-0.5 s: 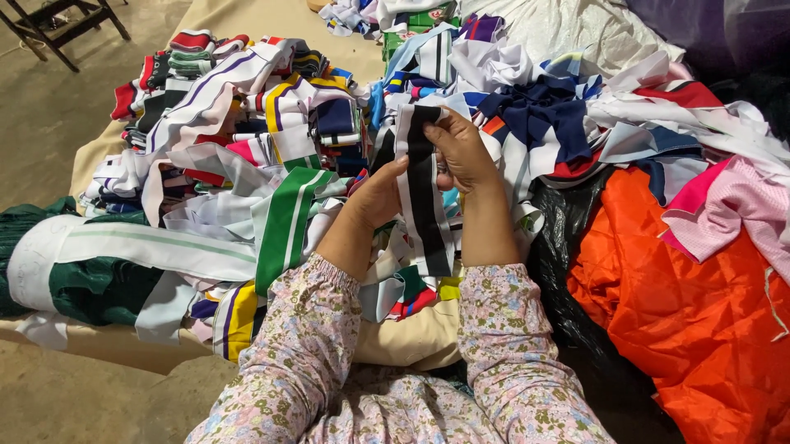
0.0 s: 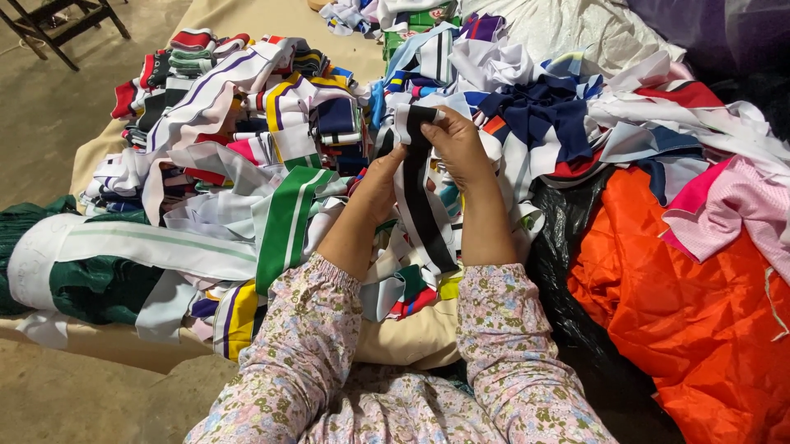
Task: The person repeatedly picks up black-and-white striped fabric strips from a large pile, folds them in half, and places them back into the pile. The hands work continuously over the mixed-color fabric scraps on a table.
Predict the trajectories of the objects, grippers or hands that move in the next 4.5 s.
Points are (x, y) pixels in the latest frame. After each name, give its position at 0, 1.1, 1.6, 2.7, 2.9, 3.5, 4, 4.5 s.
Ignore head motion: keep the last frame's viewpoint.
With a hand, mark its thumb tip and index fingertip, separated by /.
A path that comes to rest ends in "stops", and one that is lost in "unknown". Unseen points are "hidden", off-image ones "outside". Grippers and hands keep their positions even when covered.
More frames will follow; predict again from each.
black-and-white striped fabric strip: (420, 185) (419, 192) (420, 177) (422, 165) (418, 167) (413, 178) (413, 165) (419, 152)
left hand: (408, 144)/(425, 161) (397, 145)/(405, 138) (392, 139)/(397, 116) (418, 146)/(427, 167) (420, 145)/(430, 174) (377, 134)/(409, 145) (395, 143)/(408, 138) (416, 151)/(430, 162)
right hand: (420, 125)/(415, 115) (428, 148)/(405, 130) (414, 125)/(413, 120) (425, 120)/(426, 112) (416, 128)/(417, 121) (416, 162)/(395, 142) (413, 138)/(409, 136) (424, 118)/(425, 108)

